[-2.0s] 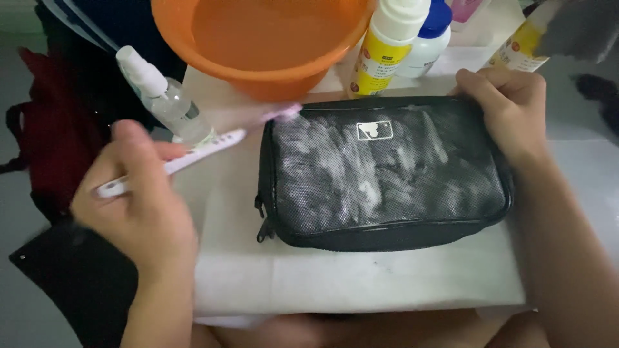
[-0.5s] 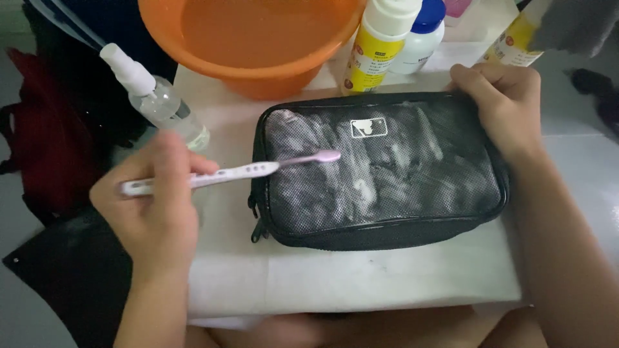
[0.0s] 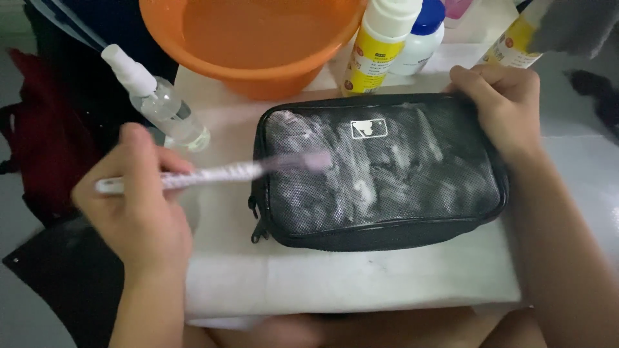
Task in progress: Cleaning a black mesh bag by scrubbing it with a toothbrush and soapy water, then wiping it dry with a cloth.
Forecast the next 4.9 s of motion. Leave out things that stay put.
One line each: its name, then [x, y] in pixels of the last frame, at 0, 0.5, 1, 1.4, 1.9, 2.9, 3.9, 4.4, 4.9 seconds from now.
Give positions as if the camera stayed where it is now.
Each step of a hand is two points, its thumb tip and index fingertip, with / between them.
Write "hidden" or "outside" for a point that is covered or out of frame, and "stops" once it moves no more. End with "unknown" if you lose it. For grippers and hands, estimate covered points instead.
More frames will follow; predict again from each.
pink and white toothbrush: [215, 175] [208, 172] [209, 186] [193, 223] [180, 244] [234, 272] [266, 289] [250, 278] [243, 277]
left hand: [140, 132]/[188, 170] [129, 132]/[186, 164] [131, 132]/[181, 175] [90, 193]/[145, 234] [66, 238]/[119, 258] [237, 315]/[198, 284] [233, 324]/[233, 304] [227, 321]/[232, 300] [229, 336]/[232, 305]

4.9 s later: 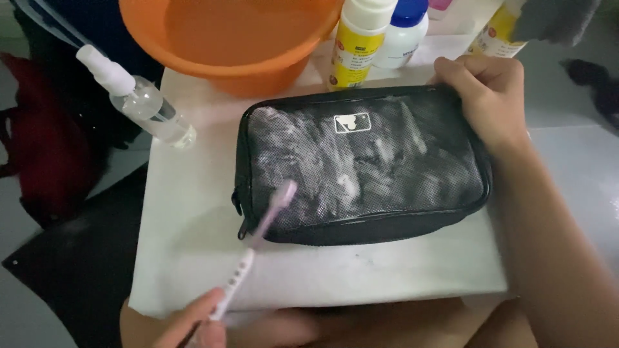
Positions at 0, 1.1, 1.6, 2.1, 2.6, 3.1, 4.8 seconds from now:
pink and white toothbrush: [238, 275] [261, 284] [259, 284] [251, 281] [247, 282] [247, 283] hidden
left hand: [224, 332]/[227, 302] [236, 329]/[240, 298] [202, 318]/[204, 290] [221, 322]/[222, 305] [216, 315]/[215, 305] [202, 322]/[208, 289] unknown

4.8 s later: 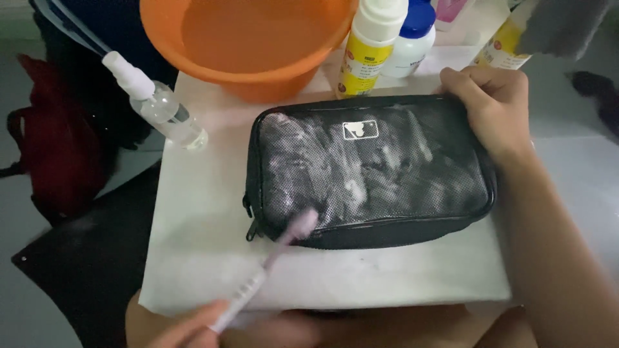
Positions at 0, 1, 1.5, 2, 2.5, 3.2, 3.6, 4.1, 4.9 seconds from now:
pink and white toothbrush: hidden outside outside outside outside outside [148, 58] [143, 110] [158, 123]

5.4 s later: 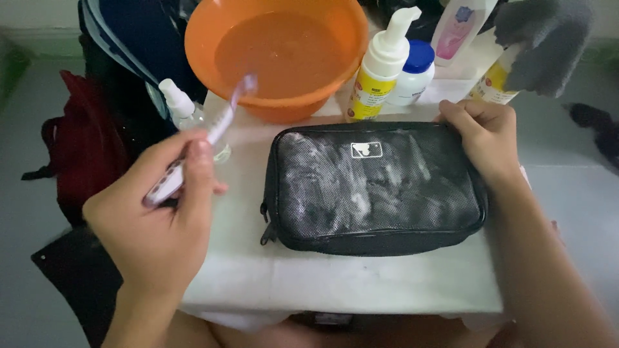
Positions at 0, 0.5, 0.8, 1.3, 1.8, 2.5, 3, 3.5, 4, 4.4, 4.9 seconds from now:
pink and white toothbrush: [203, 143] [210, 149] [207, 148] [202, 139] [205, 180] [238, 186] [229, 216] stops
small pink cloth: hidden hidden hidden hidden hidden hidden hidden [502, 205] [502, 205] [513, 210] [461, 190]
left hand: [197, 144]/[204, 131] [209, 155]/[208, 141] [200, 159]/[202, 142] [191, 162]/[202, 144] [185, 203]/[190, 178] [239, 220]/[231, 187] [293, 186]/[294, 162] [283, 140]/[297, 136] [250, 129]/[280, 137] [245, 121]/[281, 139] [257, 121]/[285, 141]
right hand: [444, 105]/[434, 123] [444, 106]/[435, 123] [445, 106]/[435, 121] [445, 106]/[436, 124] [445, 106]/[435, 123] [445, 105]/[435, 125] [448, 105]/[439, 127] [458, 100]/[451, 128] [542, 187]/[526, 198] [542, 181]/[506, 208] unknown

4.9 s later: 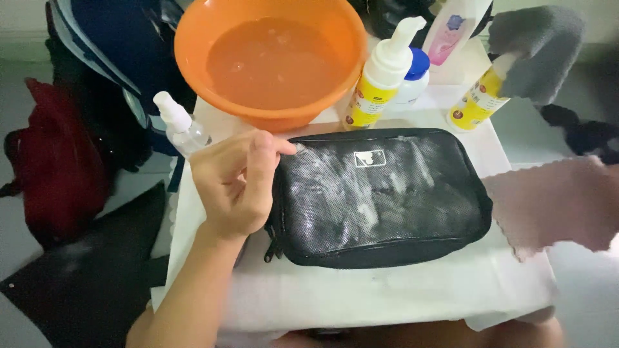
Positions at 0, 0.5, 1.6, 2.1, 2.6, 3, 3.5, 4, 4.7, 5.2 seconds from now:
small pink cloth: [480, 204] [381, 172] [287, 159] [288, 163] [284, 161] [319, 136] [324, 124] [327, 130] [324, 139] [317, 147]
left hand: [267, 138]/[293, 156] [251, 149]/[313, 145] [299, 151]/[306, 128] [278, 145]/[289, 110] [288, 154]/[298, 120] [298, 137]/[262, 68] [298, 137]/[275, 112] [295, 132]/[278, 119] [306, 136]/[291, 133] [320, 155]/[311, 130]

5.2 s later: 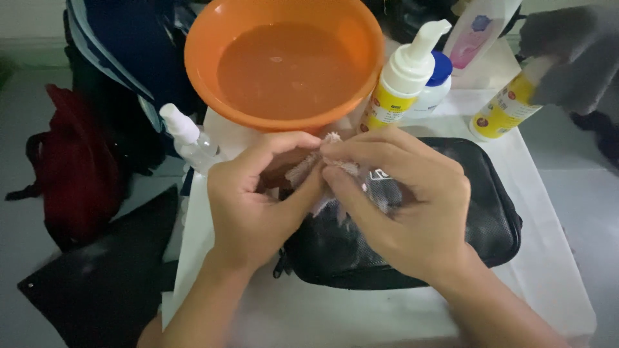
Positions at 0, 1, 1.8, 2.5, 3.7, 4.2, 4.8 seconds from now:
small pink cloth: [327, 169] [329, 156] [429, 130] [509, 207] [270, 261] [518, 169] [366, 197]
left hand: [332, 169]/[321, 142] [324, 164]/[314, 120] [324, 219]/[338, 147] [273, 279]/[251, 221] [291, 274]/[285, 238] [309, 281]/[276, 214] [310, 282]/[279, 214]
right hand: [329, 167]/[326, 154] [313, 186]/[338, 146] [435, 130]/[433, 101] [499, 193]/[524, 229] [275, 235]/[299, 271] [515, 147]/[511, 165] [367, 190]/[359, 205]

